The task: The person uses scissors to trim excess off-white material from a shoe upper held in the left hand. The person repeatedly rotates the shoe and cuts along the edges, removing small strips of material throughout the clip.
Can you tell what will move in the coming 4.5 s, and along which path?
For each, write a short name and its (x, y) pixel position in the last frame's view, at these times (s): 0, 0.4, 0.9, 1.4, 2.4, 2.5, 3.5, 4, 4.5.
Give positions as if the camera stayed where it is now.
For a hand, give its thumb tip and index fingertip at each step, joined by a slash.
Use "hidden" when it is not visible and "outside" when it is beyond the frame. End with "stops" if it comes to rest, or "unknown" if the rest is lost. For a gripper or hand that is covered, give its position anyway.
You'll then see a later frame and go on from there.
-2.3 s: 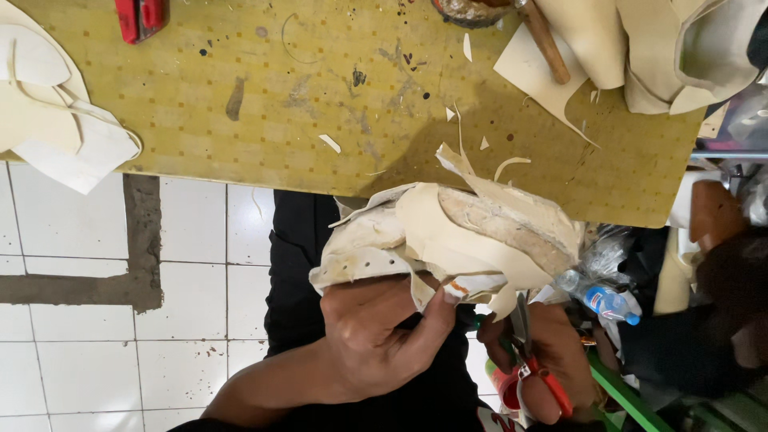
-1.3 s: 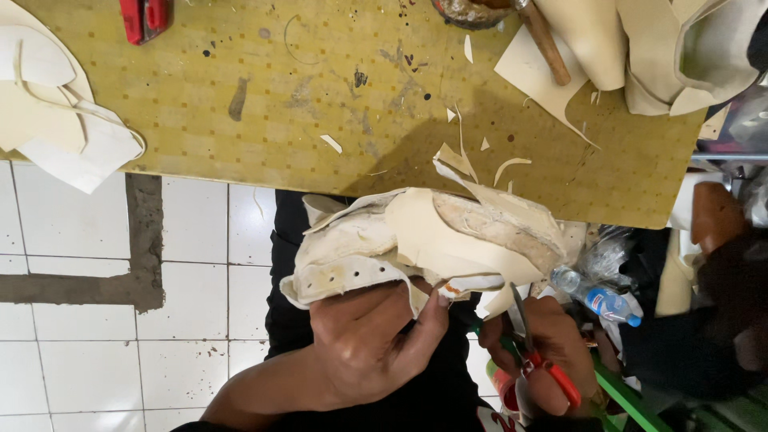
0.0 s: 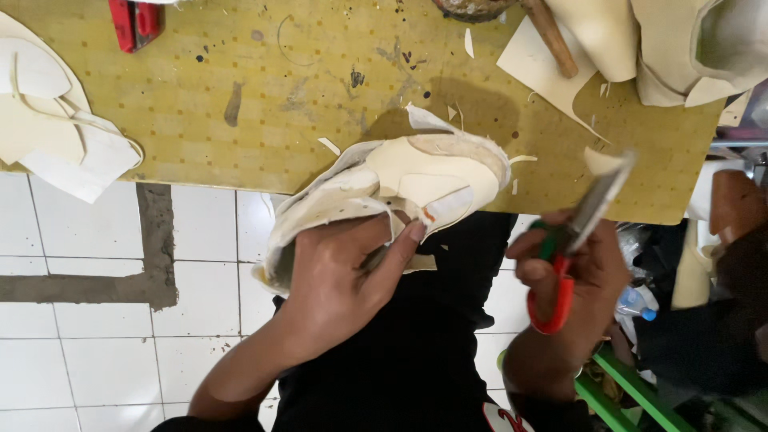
off-white shoe upper: (390, 192) (383, 158) (336, 192) (360, 170) (359, 233) (353, 236) (344, 229) (350, 191) (364, 171)
scissors with red and green handles: (564, 246) (438, 279) (480, 313) (445, 250) (433, 296) (429, 294) (427, 302) (428, 299) (440, 295)
left hand: (415, 234)/(382, 274) (416, 226)/(407, 241) (388, 241)/(382, 225) (427, 229)/(412, 282) (351, 267)/(390, 233) (359, 279)/(388, 234) (335, 262)/(345, 228) (360, 258)/(417, 219) (335, 244)/(375, 215)
right hand: (531, 276)/(540, 238) (460, 318)/(408, 292) (511, 336)/(435, 339) (496, 283)/(412, 277) (493, 299)/(406, 340) (488, 300)/(402, 345) (489, 313)/(394, 346) (491, 316)/(399, 348) (498, 324)/(403, 330)

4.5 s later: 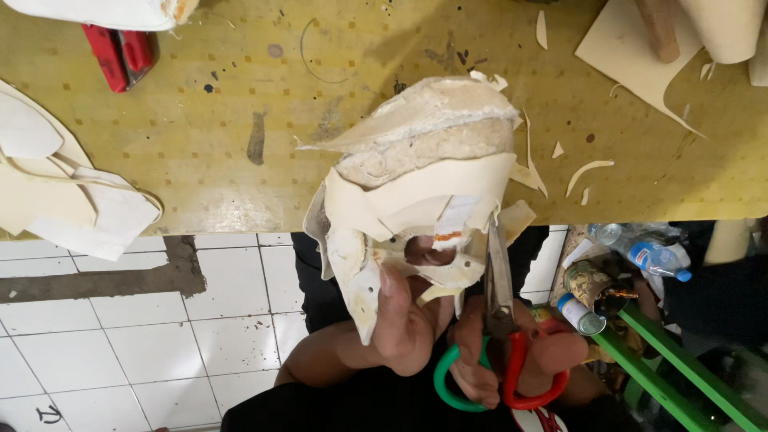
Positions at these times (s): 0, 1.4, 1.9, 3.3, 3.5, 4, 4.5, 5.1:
off-white shoe upper: (414, 198) (444, 206) (452, 240) (434, 263) (433, 261) (435, 266) (415, 268) (413, 270)
scissors with red and green handles: (500, 320) (507, 336) (520, 357) (539, 382) (538, 385) (553, 386) (539, 389) (536, 380)
left hand: (387, 284)/(432, 253) (363, 263)/(444, 268) (356, 288)/(454, 306) (340, 319)/(435, 320) (345, 319)/(434, 313) (348, 341)/(437, 319) (416, 374)/(425, 322) (442, 321)/(455, 312)
right hand: (568, 351)/(465, 364) (580, 392)/(468, 357) outside/(478, 373) outside/(502, 389) outside/(502, 388) outside/(503, 379) outside/(495, 392) outside/(506, 404)

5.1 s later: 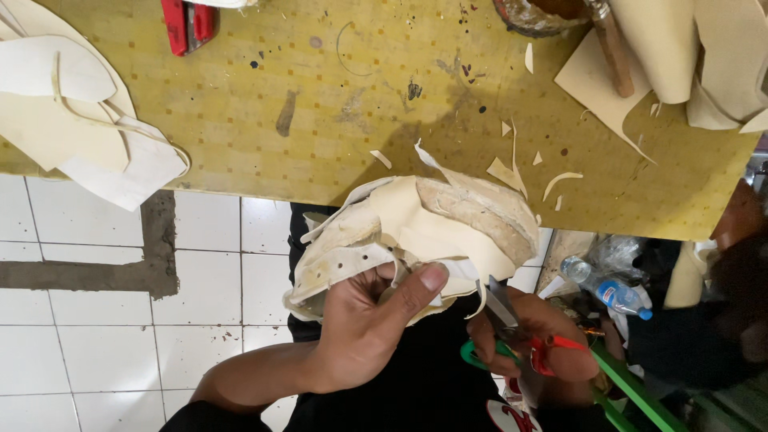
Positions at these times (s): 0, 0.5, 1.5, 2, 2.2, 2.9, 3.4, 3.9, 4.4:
off-white shoe upper: (414, 240) (421, 244) (431, 241) (427, 244) (425, 245) (410, 246) (390, 246) (372, 246) (364, 245)
scissors with red and green handles: (516, 336) (496, 338) (512, 347) (511, 342) (512, 344) (513, 346) (515, 346) stops
left hand: (437, 284)/(448, 281) (440, 284)/(458, 278) (465, 285)/(465, 279) (468, 285)/(462, 277) (471, 281)/(460, 289) (475, 280)/(473, 275) (476, 281)/(478, 234) (418, 288)/(465, 280) (420, 297)/(459, 274)
right hand: (592, 371)/(487, 365) (571, 384)/(468, 363) (547, 403)/(474, 348) (544, 401)/(470, 348) (542, 402)/(474, 348) (549, 399)/(478, 349) (545, 398)/(481, 351) (555, 406)/(481, 359) (554, 398)/(492, 365)

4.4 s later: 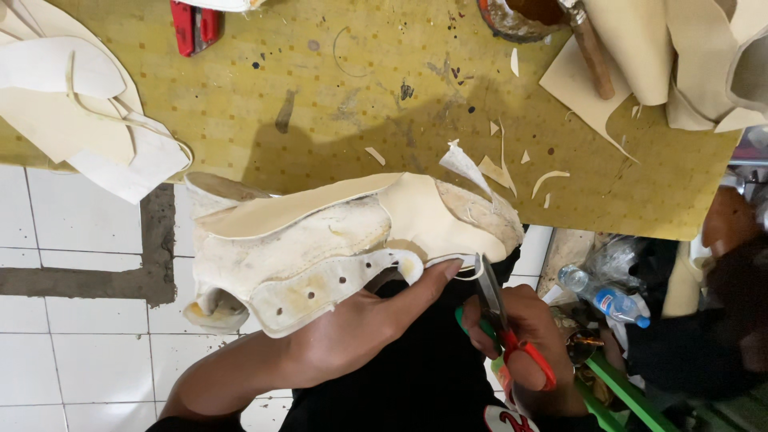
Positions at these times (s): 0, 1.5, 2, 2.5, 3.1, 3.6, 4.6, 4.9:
off-white shoe upper: (358, 240) (363, 178) (363, 190) (389, 180) (377, 166) (371, 163) (369, 154) (368, 156)
scissors with red and green handles: (504, 331) (464, 273) (478, 271) (519, 240) (451, 263) (434, 259) (420, 264) (418, 263)
left hand: (413, 292)/(449, 267) (437, 195)/(445, 203) (439, 209)/(450, 182) (438, 222)/(443, 216) (437, 189)/(440, 227) (428, 198)/(428, 213) (404, 193)/(409, 212) (408, 194)/(409, 212)
right hand: (534, 368)/(481, 352) (479, 313)/(435, 282) (507, 315)/(446, 285) (510, 283)/(490, 235) (482, 302)/(419, 276) (467, 304)/(399, 285) (452, 309)/(390, 284) (446, 309)/(391, 294)

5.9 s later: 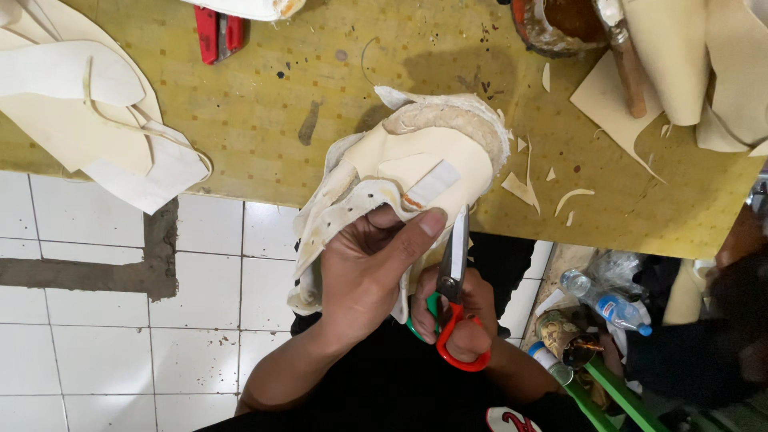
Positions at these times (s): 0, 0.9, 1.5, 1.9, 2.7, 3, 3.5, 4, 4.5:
off-white shoe upper: (396, 184) (397, 197) (402, 203) (403, 206) (399, 211) (400, 211) (400, 210) (401, 212) (396, 225)
scissors with red and green handles: (450, 292) (462, 293) (474, 294) (478, 296) (492, 302) (498, 302) (504, 306) (506, 308) (518, 321)
left hand: (437, 225)/(441, 227) (446, 237)/(450, 217) (450, 245)/(457, 229) (451, 245)/(451, 241) (446, 233)/(443, 255) (446, 234)/(443, 249) (448, 235)/(439, 255) (452, 234)/(441, 257) (456, 246)/(458, 259)
right hand: (486, 349)/(422, 320) (494, 349)/(435, 302) (509, 351)/(445, 302) (503, 349)/(451, 306) (531, 356)/(463, 310) (552, 353)/(469, 311) (545, 363)/(475, 321) (534, 356)/(474, 317) (546, 363)/(489, 337)

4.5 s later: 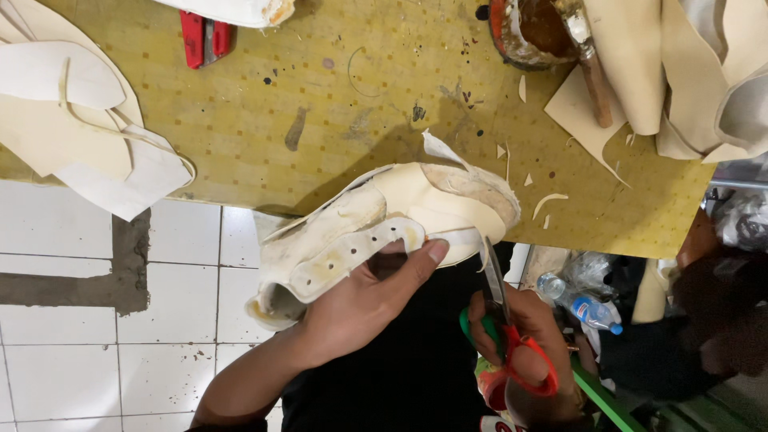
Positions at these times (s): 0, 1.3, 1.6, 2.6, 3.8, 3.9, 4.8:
off-white shoe upper: (384, 230) (341, 273) (331, 284) (371, 203) (386, 182) (381, 182) (382, 172)
scissors with red and green handles: (503, 322) (521, 350) (523, 351) (505, 317) (508, 194) (488, 219) (452, 277)
left hand: (443, 250)/(444, 263) (359, 307)/(429, 299) (362, 312)/(429, 303) (423, 244)/(431, 247) (421, 222)/(431, 227) (410, 222)/(419, 227) (361, 223)/(402, 208)
right hand: (531, 360)/(475, 339) (561, 389)/(491, 368) (570, 396)/(497, 377) (518, 369)/(469, 320) (463, 242)/(497, 185) (460, 253)/(483, 198) (504, 325)/(427, 290)

